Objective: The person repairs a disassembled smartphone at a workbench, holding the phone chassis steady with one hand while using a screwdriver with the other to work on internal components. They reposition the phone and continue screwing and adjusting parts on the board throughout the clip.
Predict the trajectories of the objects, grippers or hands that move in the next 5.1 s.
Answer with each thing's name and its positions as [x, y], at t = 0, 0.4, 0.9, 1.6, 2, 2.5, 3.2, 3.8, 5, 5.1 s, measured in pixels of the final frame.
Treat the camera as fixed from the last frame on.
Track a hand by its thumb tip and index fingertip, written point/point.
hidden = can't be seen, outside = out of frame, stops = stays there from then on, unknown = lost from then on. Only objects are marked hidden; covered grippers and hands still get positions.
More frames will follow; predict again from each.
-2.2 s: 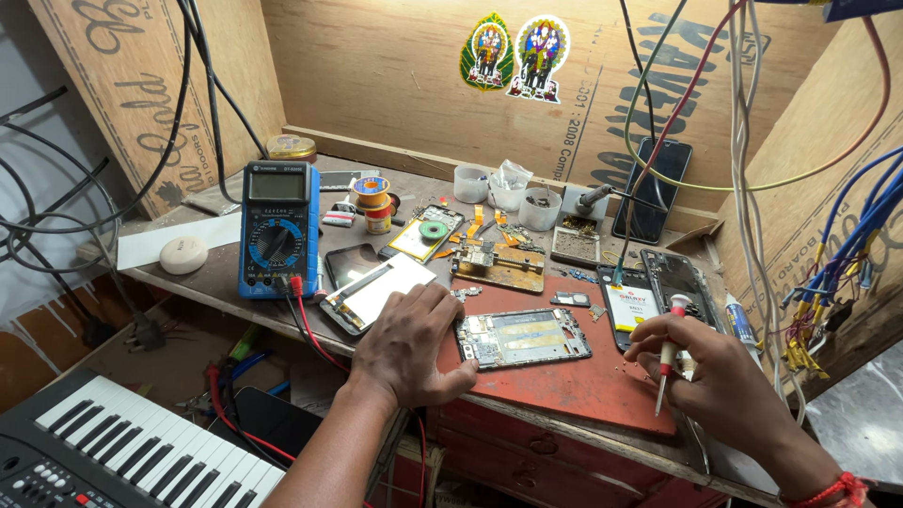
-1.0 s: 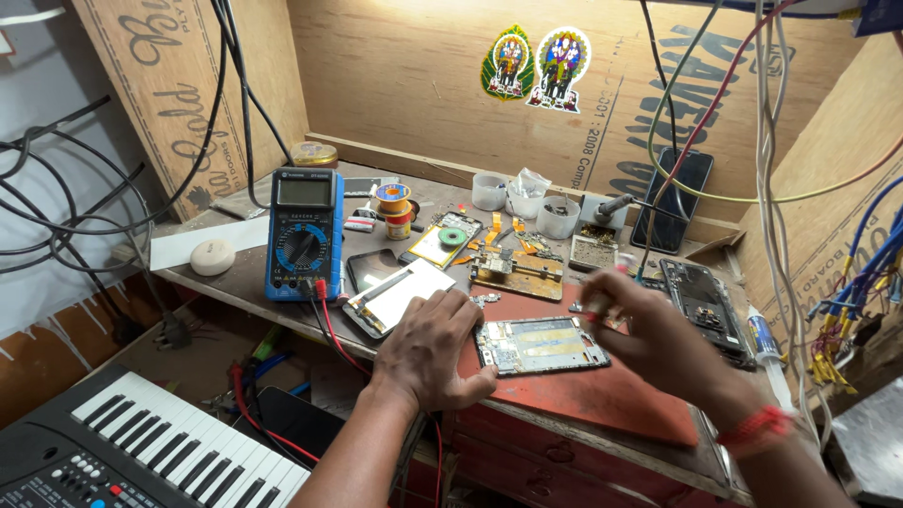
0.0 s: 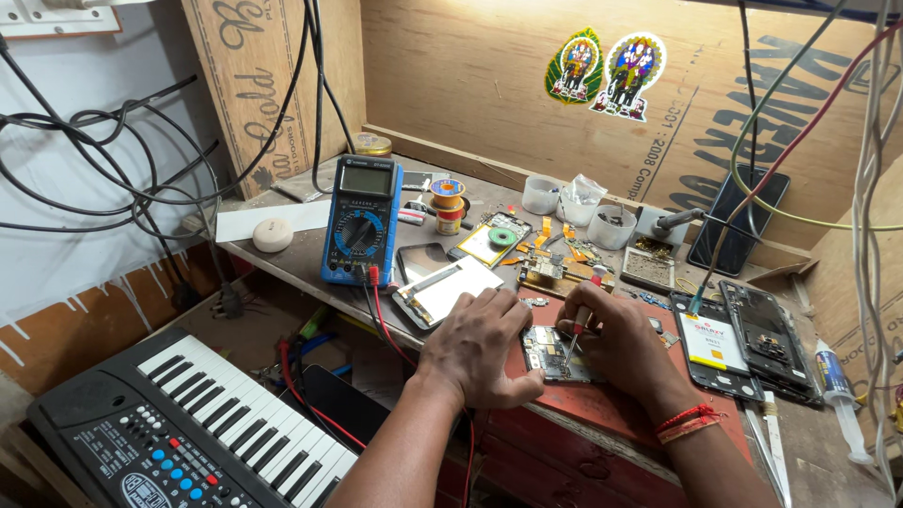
left hand: [535, 379]/[516, 328] [537, 379]/[517, 330] [540, 379]/[520, 330] [544, 383]/[523, 333] [543, 385]/[526, 332] [545, 386]/[526, 333] stops
right hand: [574, 334]/[572, 317] [584, 334]/[575, 318] [582, 339]/[573, 320] [566, 337]/[570, 320] [577, 340]/[569, 315] [585, 329]/[580, 315] [588, 342]/[581, 325] stops

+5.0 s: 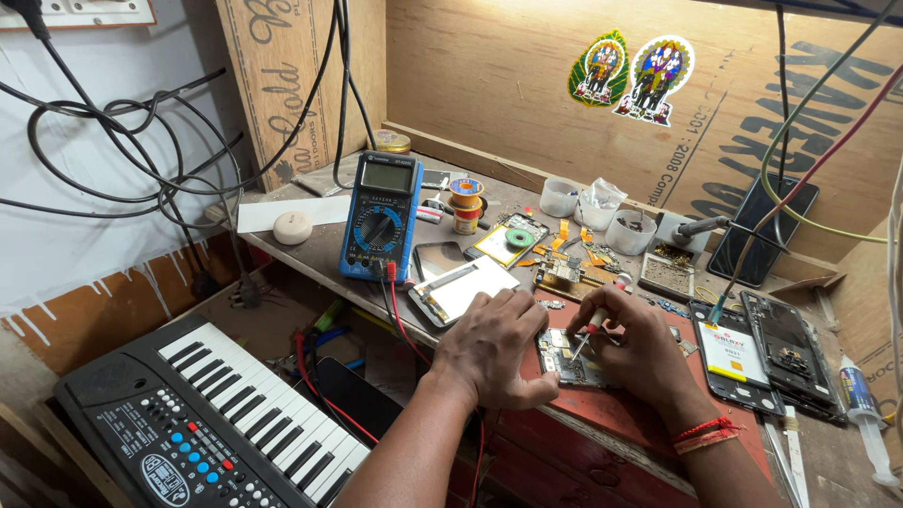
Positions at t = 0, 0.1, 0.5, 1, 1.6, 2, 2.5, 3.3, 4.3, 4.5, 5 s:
red and white precision screwdriver: [595, 322] [601, 317] [601, 319] [605, 320] [606, 319] [598, 322] [603, 316] [599, 308] [628, 295] [647, 289] [655, 290]
open smartphone chassis with silver interior: [593, 358] [593, 359] [593, 360] [595, 362] [596, 362] [596, 362] [598, 363] [599, 364] [613, 365] stops
right hand: [589, 336]/[586, 320] [592, 332]/[588, 317] [597, 336]/[588, 317] [600, 332]/[593, 318] [594, 339]/[593, 320] [584, 342]/[585, 323] [594, 330]/[589, 313] [585, 327]/[586, 304] [619, 304]/[628, 282] [631, 302]/[638, 275] [635, 305]/[641, 281]

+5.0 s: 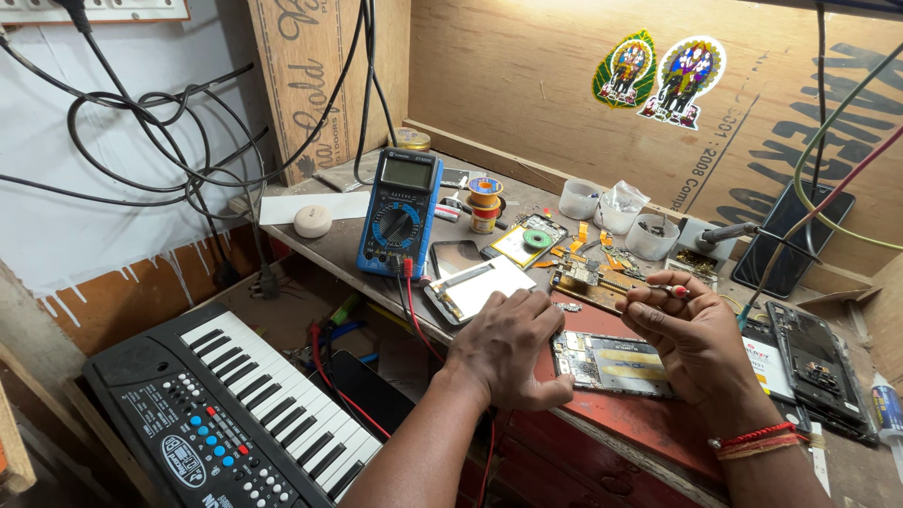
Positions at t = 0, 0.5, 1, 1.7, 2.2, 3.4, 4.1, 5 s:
red and white precision screwdriver: [666, 289] [663, 291] [627, 311] [619, 316] [615, 325] [619, 318] [618, 321] [635, 290]
right hand: [645, 305]/[652, 280] [640, 303]/[650, 281] [602, 328]/[610, 304] [599, 339]/[602, 309] [610, 344]/[600, 324] [616, 341]/[605, 318] [615, 334]/[605, 318] [623, 298]/[658, 252]

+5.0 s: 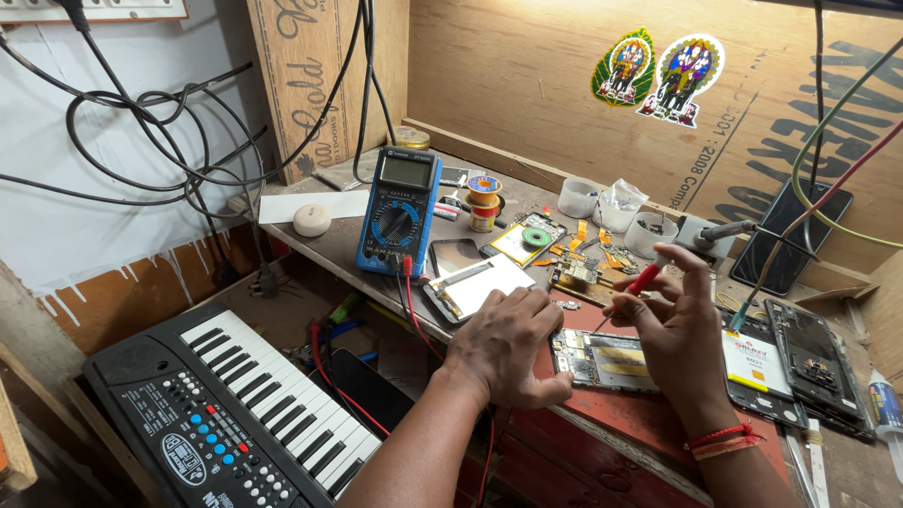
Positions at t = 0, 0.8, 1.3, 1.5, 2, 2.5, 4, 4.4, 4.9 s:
red and white precision screwdriver: [634, 288] [631, 291] [619, 294] [618, 300] [623, 297] [628, 294] [635, 295] [624, 297] [698, 283]
right hand: [622, 295]/[656, 251] [618, 297]/[651, 253] [613, 304]/[635, 252] [625, 303]/[631, 252] [612, 309]/[637, 255] [623, 305]/[636, 251] [621, 306]/[646, 255] [619, 304]/[627, 257] [702, 282]/[756, 246]

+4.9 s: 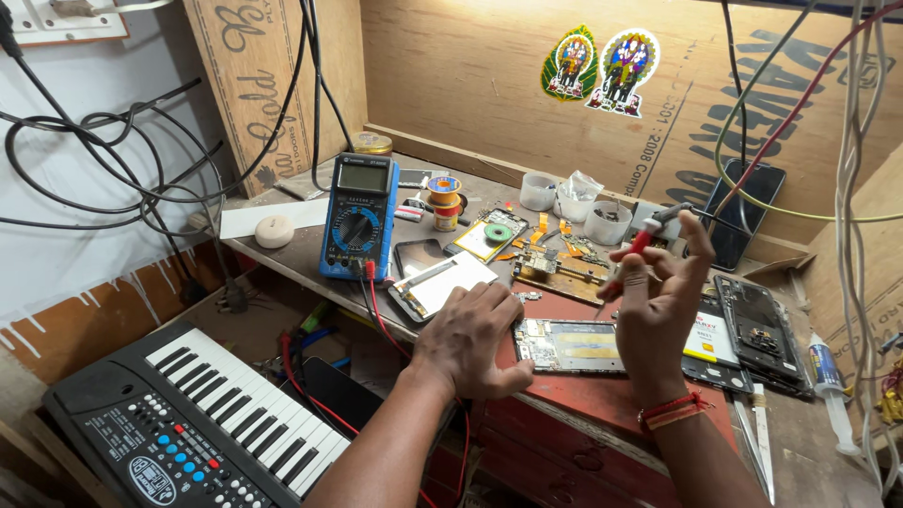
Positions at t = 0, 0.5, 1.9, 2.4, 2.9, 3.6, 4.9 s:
red and white precision screwdriver: [629, 258] [673, 261] [679, 266] [695, 263] [672, 263] [670, 280] [588, 278]
open smartphone chassis with silver interior: [576, 346] [582, 346] [577, 348] [571, 347] [557, 343] stops
left hand: [526, 369]/[506, 322] [531, 370]/[518, 314] [520, 369]/[514, 321] [528, 371]/[519, 309] [518, 364]/[506, 305] [512, 348]/[502, 268] [521, 349]/[516, 271]
right hand: [633, 256]/[678, 219] [684, 258]/[726, 225] [686, 262]/[721, 235] [701, 260]/[737, 232] [693, 261]/[686, 234] [658, 243]/[649, 239] [581, 293]/[566, 263]

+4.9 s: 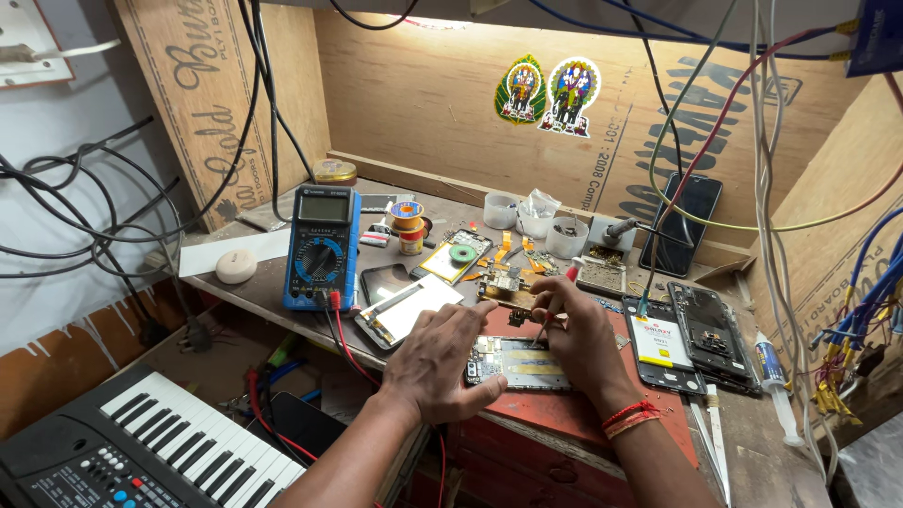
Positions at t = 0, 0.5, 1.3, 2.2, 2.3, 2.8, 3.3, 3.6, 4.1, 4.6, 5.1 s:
red and white precision screwdriver: [556, 303] [570, 303] [579, 296] [559, 303] [560, 304] [559, 306] [581, 298] [652, 303] [629, 324] [632, 323] [637, 322]
small dark circuit board: [522, 313] [533, 309] [516, 300] [515, 299] [516, 299] [516, 306] [546, 287] [603, 302] [592, 324] stops
left hand: [498, 378]/[489, 303] [518, 310]/[524, 293] [504, 302]/[502, 297] [504, 295]/[504, 288] [504, 296]/[502, 291] [507, 303]/[501, 295] [509, 308]/[507, 283] [528, 331]/[514, 309] [554, 387]/[528, 346] [581, 386]/[537, 322] [584, 387]/[547, 331]
right hand: [551, 318]/[535, 291] [561, 310]/[546, 283] [538, 300]/[545, 278] [519, 329]/[531, 281] [521, 328]/[532, 286] [522, 327]/[530, 297] [550, 293]/[551, 283] [616, 293]/[616, 287] [596, 327]/[603, 306] [603, 337]/[603, 307] [601, 341]/[609, 302]

